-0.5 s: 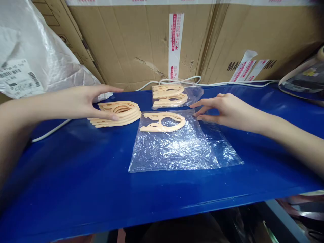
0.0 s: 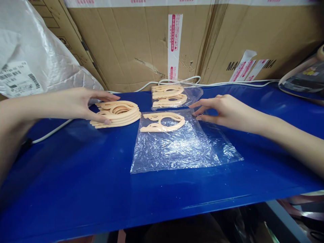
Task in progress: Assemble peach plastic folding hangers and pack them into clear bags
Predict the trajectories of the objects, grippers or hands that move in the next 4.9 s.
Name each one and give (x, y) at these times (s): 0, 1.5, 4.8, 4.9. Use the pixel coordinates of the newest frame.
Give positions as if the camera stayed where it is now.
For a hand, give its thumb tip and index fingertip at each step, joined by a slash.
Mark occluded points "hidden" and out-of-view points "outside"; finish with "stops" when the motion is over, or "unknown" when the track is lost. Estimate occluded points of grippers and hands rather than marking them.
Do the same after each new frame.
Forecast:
peach folding hanger: (117, 109) (173, 135) hidden (181, 146)
left hand: (112, 118)/(117, 99) (171, 150)/(176, 121) (176, 172)/(174, 126) (176, 170)/(173, 126)
right hand: (197, 118)/(189, 108) (186, 147)/(177, 113) unknown

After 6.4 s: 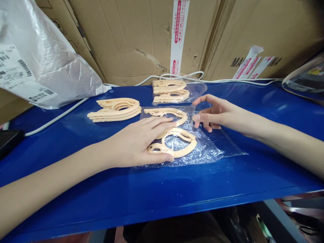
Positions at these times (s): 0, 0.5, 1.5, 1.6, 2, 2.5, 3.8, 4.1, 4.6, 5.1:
peach folding hanger: (116, 107) (116, 107) (116, 107) (116, 105) (122, 100) (180, 128) (178, 128) (178, 127) (191, 110) (232, 110)
left hand: (173, 160)/(178, 125) (176, 158)/(179, 122) (111, 113)/(116, 93) (111, 115)/(117, 94) (119, 112)/(121, 90) (171, 142)/(180, 114) (174, 145)/(181, 112) (174, 143)/(182, 111) (178, 147)/(176, 89) (177, 161)/(180, 120)
right hand: (192, 122)/(194, 107) (202, 124)/(198, 109) (199, 117)/(198, 105) (199, 114)/(200, 105) (201, 109)/(201, 103) (198, 120)/(192, 103) (199, 124)/(189, 115) (196, 127)/(188, 112) (200, 133)/(193, 87) (236, 122)/(214, 96)

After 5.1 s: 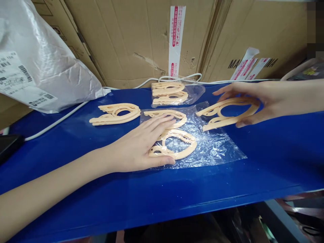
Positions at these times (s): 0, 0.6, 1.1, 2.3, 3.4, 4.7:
peach folding hanger: (229, 112) (192, 119) (181, 119) (170, 121) stops
left hand: (176, 163)/(179, 122) (173, 152)/(176, 114) (141, 112)/(148, 109) (148, 115)/(149, 117) (149, 114)/(155, 112) (144, 136)/(141, 130)
right hand: (234, 124)/(212, 98) (201, 132)/(187, 104) (195, 130)/(186, 102) (188, 130)/(180, 107) (185, 131)/(181, 107) (189, 128)/(186, 100)

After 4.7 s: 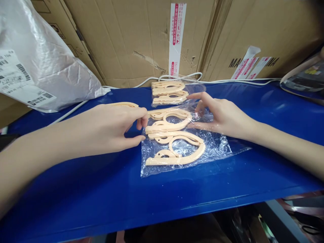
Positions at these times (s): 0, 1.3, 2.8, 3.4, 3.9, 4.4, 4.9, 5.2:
peach folding hanger: (120, 105) (120, 105) (184, 127) (183, 130) (214, 107) (252, 105) (222, 132) (205, 140)
left hand: (143, 135)/(141, 130) (114, 120)/(115, 95) (175, 147)/(182, 108) (176, 148)/(179, 111) (176, 162)/(179, 104) (164, 164)/(178, 114) (146, 160)/(165, 125) (145, 160)/(164, 125)
right hand: (190, 127)/(187, 99) (205, 120)/(194, 99) (201, 122)/(185, 103) (197, 164)/(178, 111) (215, 128)/(203, 80) (246, 118)/(231, 90) (232, 144)/(208, 111) (218, 151)/(191, 117)

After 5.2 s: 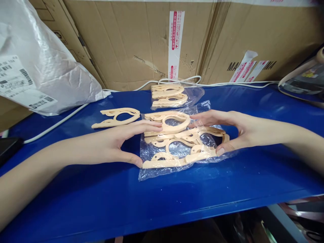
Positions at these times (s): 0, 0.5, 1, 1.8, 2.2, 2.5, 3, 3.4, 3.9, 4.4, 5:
peach folding hanger: (202, 144) (195, 145) (178, 148) (173, 150) (174, 149) (174, 150) (173, 151) (171, 149) stops
peach folding hanger: (117, 118) (117, 118) (117, 118) (117, 118) (117, 118) (117, 118) (117, 118) (117, 118) (117, 118) (114, 108) (171, 125)
left hand: (144, 163)/(163, 129) (145, 167)/(164, 129) (146, 167)/(166, 131) (145, 170)/(164, 131) (147, 166)/(164, 129) (144, 169)/(164, 130) (148, 170)/(164, 129) (148, 170)/(164, 130) (111, 123)/(116, 96) (112, 119)/(110, 103) (158, 140)/(164, 108)
right hand: (217, 155)/(189, 121) (225, 144)/(198, 116) (209, 149)/(186, 115) (209, 155)/(186, 122) (203, 153)/(184, 125) (204, 153)/(186, 126) (204, 158)/(191, 141) (202, 152)/(190, 138) (208, 125)/(196, 108) (208, 121)/(196, 108) (213, 123)/(201, 107)

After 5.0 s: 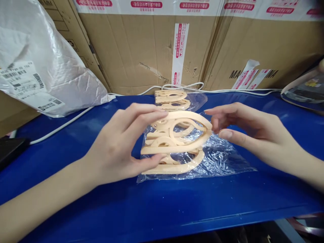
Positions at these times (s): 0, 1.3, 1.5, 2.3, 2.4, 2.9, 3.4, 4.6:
peach folding hanger: (177, 133) (188, 142) (195, 139) (218, 132) (209, 131) (189, 134) (175, 136) (177, 130)
left hand: (163, 146)/(170, 116) (177, 161)/(181, 125) (178, 164)/(176, 108) (159, 136)/(161, 119) (159, 137)/(161, 120) (164, 148)/(166, 123) (166, 151)/(167, 122) (203, 165)/(204, 134)
right hand: (218, 133)/(206, 116) (198, 168)/(189, 127) (201, 159)/(192, 119) (228, 145)/(206, 110) (217, 145)/(200, 111) (216, 143)/(200, 105) (205, 139)/(193, 112) (211, 121)/(203, 107)

